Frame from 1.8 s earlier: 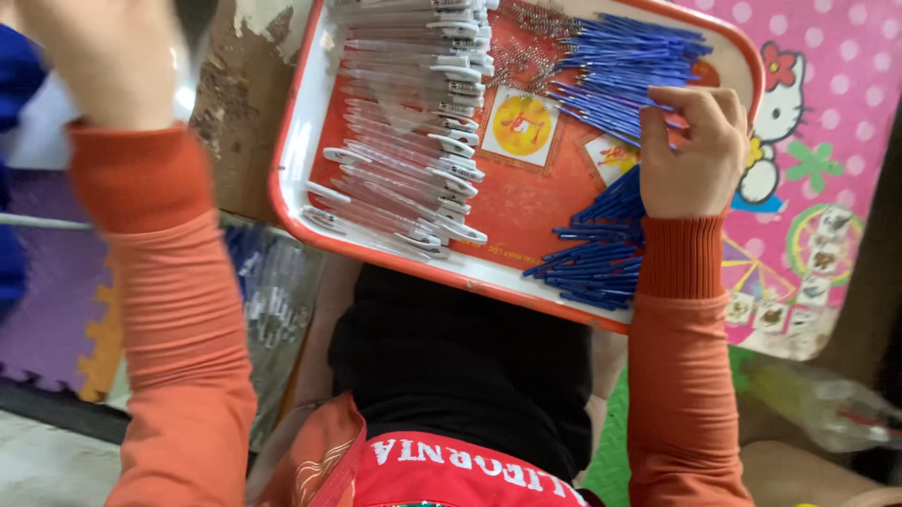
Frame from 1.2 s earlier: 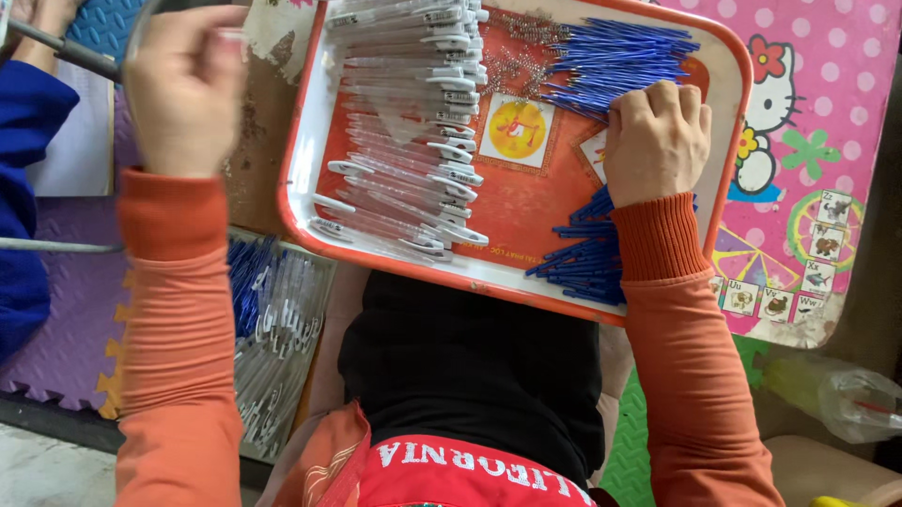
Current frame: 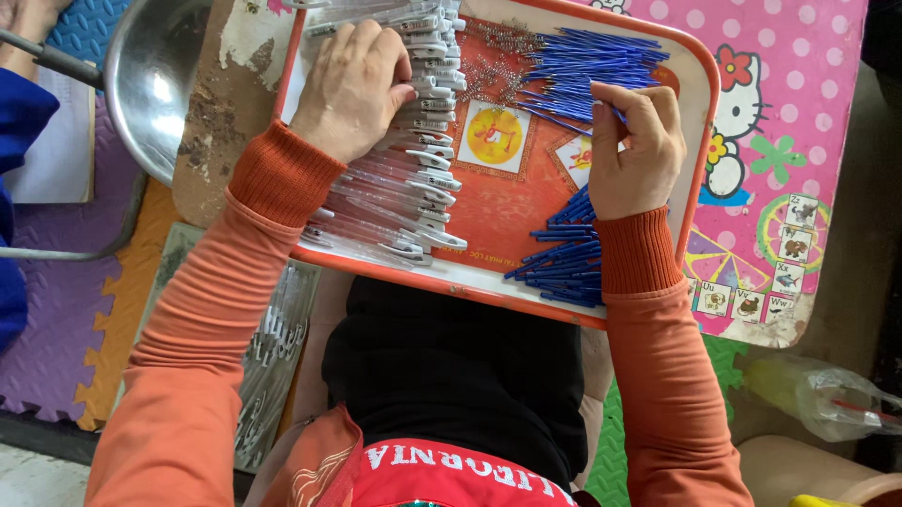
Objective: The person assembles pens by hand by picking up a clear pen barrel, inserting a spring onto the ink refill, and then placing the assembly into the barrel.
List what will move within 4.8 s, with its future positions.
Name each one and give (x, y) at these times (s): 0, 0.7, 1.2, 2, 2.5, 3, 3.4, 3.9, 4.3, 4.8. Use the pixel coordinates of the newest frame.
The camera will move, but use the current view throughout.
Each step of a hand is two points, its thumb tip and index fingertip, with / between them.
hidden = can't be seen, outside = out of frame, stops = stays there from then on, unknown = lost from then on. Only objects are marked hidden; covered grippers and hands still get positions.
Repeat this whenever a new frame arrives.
clear pen barrel with white clip: hidden hidden (497, 107) (505, 116) (508, 126) (492, 85) (522, 87) (534, 111) (540, 117) (545, 130)
thin blue ink refill: hidden hidden hidden (557, 131) (562, 132) (599, 142) (585, 160) (636, 129) (612, 129) (614, 139)
left hand: (413, 92)/(400, 73) (436, 22)/(417, 35) (484, 117)/(482, 96) (518, 120)/(516, 107) (515, 134)/(515, 132) (531, 96)/(512, 34) (501, 92)/(525, 82) (529, 111)/(553, 98) (535, 118)/(551, 104) (537, 130)/(555, 123)
right hand: (604, 99)/(595, 87) (605, 95)/(591, 88) (584, 108)/(567, 94) (547, 118)/(548, 122) (547, 125)/(553, 130) (572, 184)/(591, 176) (564, 169)/(581, 169) (595, 109)/(586, 93) (587, 119)/(572, 109) (579, 129)/(577, 102)

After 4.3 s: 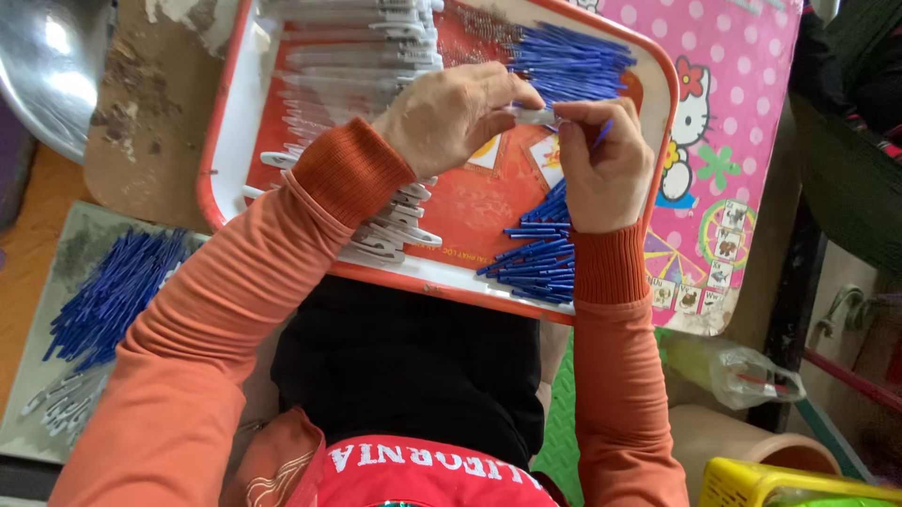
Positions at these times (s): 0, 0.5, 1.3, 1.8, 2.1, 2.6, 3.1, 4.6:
thin blue ink refill: (598, 135) (600, 145) (607, 147) (652, 131) (632, 134) hidden hidden hidden
pile of short blue tubes: (543, 251) (543, 251) (543, 251) (543, 251) (543, 251) (543, 251) (545, 223) (545, 185)
left hand: (524, 117)/(540, 104) (524, 130)/(540, 123) (517, 117)/(537, 120) (521, 122)/(540, 129) (519, 120)/(541, 128) (523, 114)/(552, 116) (517, 100)/(542, 100) (514, 97)/(542, 101)
right hand: (573, 122)/(560, 111) (566, 132)/(568, 106) (571, 117)/(585, 77) (720, 122)/(655, 94) (705, 119)/(634, 98) (581, 141)/(585, 79) (517, 280)/(529, 210) (611, 111)/(594, 109)

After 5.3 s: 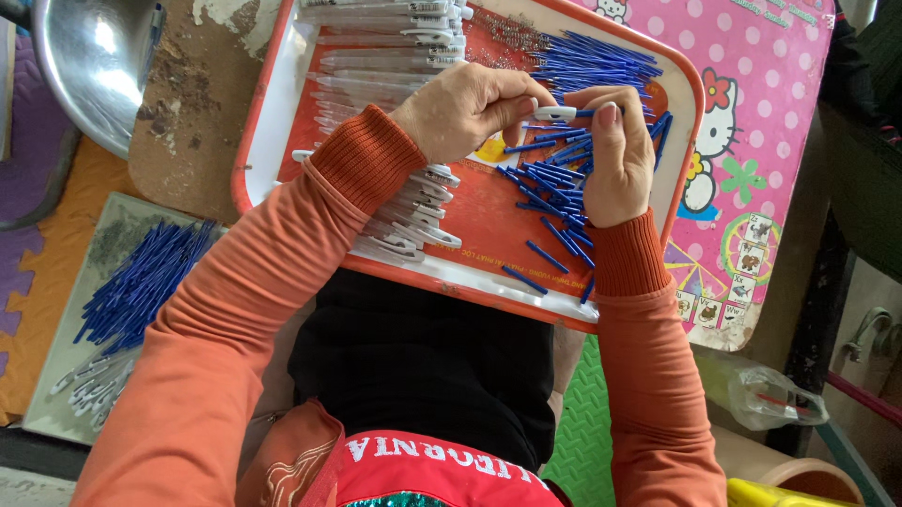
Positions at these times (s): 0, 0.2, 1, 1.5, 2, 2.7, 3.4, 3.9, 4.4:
clear pen barrel with white clip: (550, 113) (553, 114) (569, 104) (568, 107) (568, 113) (117, 38) hidden hidden hidden
left hand: (535, 103)/(557, 114) (539, 105)/(561, 117) (533, 108)/(553, 103) (532, 109)/(550, 103) (549, 113)/(552, 120) (101, 68)/(104, 32) (413, 129)/(403, 114) (408, 140)/(396, 122) (514, 109)/(523, 88)
right hand: (609, 105)/(576, 115) (592, 108)/(558, 115) (627, 97)/(616, 117) (622, 100)/(613, 116) (613, 106)/(604, 110) (528, 145)/(529, 138) (510, 135)/(521, 144) (527, 133)/(522, 128) (586, 115)/(578, 109)

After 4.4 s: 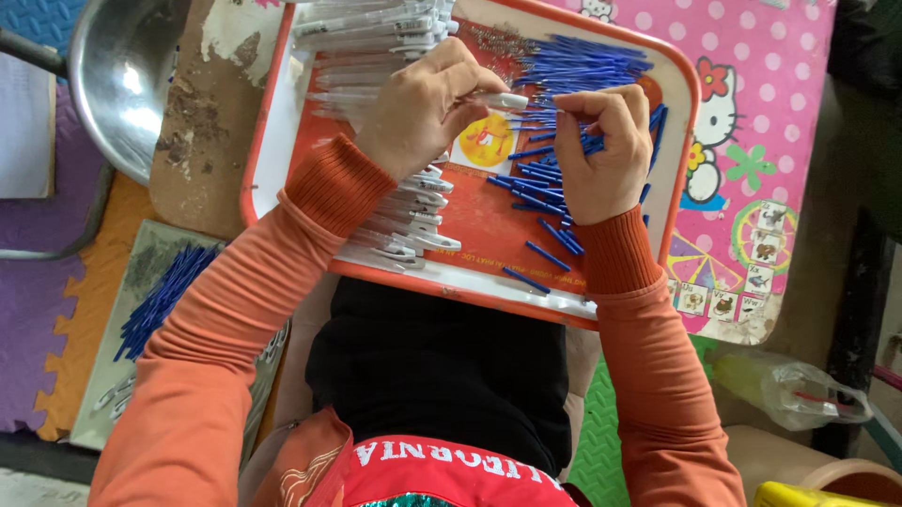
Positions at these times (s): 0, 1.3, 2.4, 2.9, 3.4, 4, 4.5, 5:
clear pen barrel with white clip: (493, 101) (496, 78) (488, 75) (487, 84) (498, 106) (509, 126) (508, 119) (506, 112)
left hand: (490, 109)/(503, 89) (482, 86)/(498, 49) (472, 86)/(491, 59) (474, 93)/(492, 68) (487, 112)/(505, 92) (488, 128)/(509, 113) (485, 127)/(506, 111) (484, 118)/(506, 101)
right hand: (568, 110)/(559, 105) (539, 129)/(533, 129) (569, 117)/(568, 97) (575, 93)/(571, 104) (547, 102)/(542, 106) (472, 321)/(481, 288) (497, 326)/(530, 344) (644, 95)/(640, 75)

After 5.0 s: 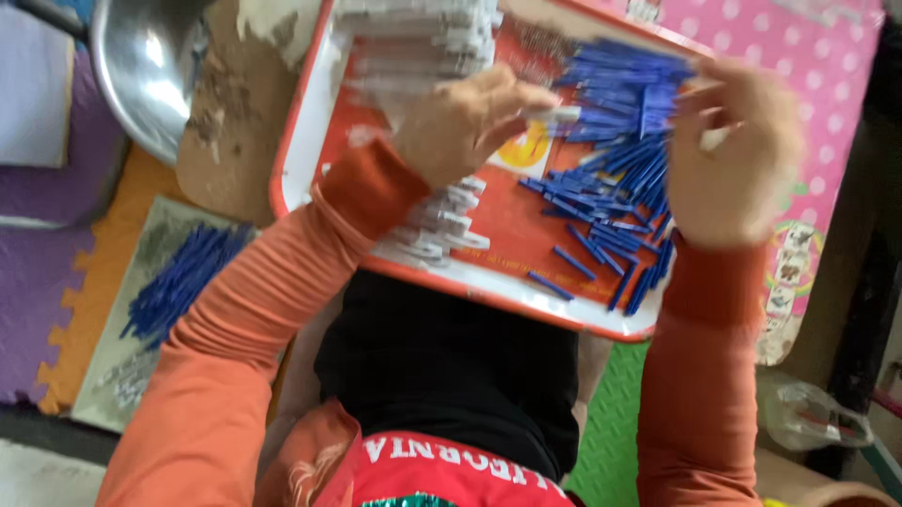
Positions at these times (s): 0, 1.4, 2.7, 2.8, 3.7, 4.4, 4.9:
clear pen barrel with white clip: (550, 114) (548, 115) (563, 114) (563, 114) (529, 60) hidden hidden
left hand: (526, 119)/(551, 102) (531, 124)/(555, 103) (530, 127)/(554, 103) (531, 127)/(554, 103) (487, 69)/(501, 60) (156, 64)/(147, 17) (482, 98)/(477, 81)
right hand: (695, 107)/(695, 85) (611, 112)/(638, 104) (611, 107)/(611, 111) (612, 107)/(612, 113) (614, 109)/(608, 106) (730, 86)/(715, 98) (655, 100)/(649, 107)

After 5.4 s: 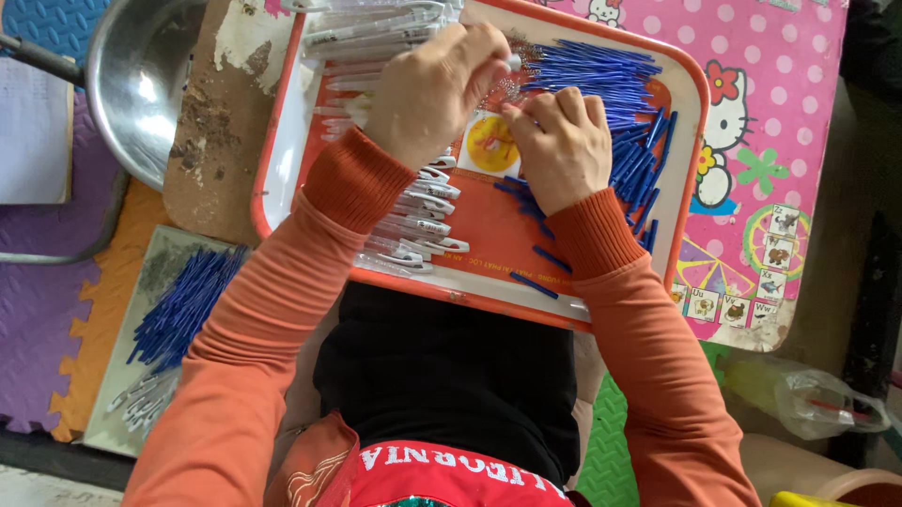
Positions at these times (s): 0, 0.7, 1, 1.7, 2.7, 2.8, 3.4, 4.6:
clear pen barrel with white clip: (505, 63) (493, 83) (502, 97) (507, 103) (509, 81) (509, 85) (510, 92) (516, 117)
left hand: (506, 58)/(496, 55) (483, 91)/(504, 70) (497, 105)/(513, 84) (501, 111)/(515, 92) (503, 94)/(512, 77) (504, 95)/(511, 78) (504, 105)/(514, 85) (515, 123)/(520, 108)
right hand: (510, 111)/(511, 108) (542, 102)/(532, 79) (561, 101)/(559, 74) (558, 92)/(556, 99) (643, 105)/(650, 93) (609, 111)/(610, 93) (595, 117)/(596, 123) (553, 150)/(544, 69)

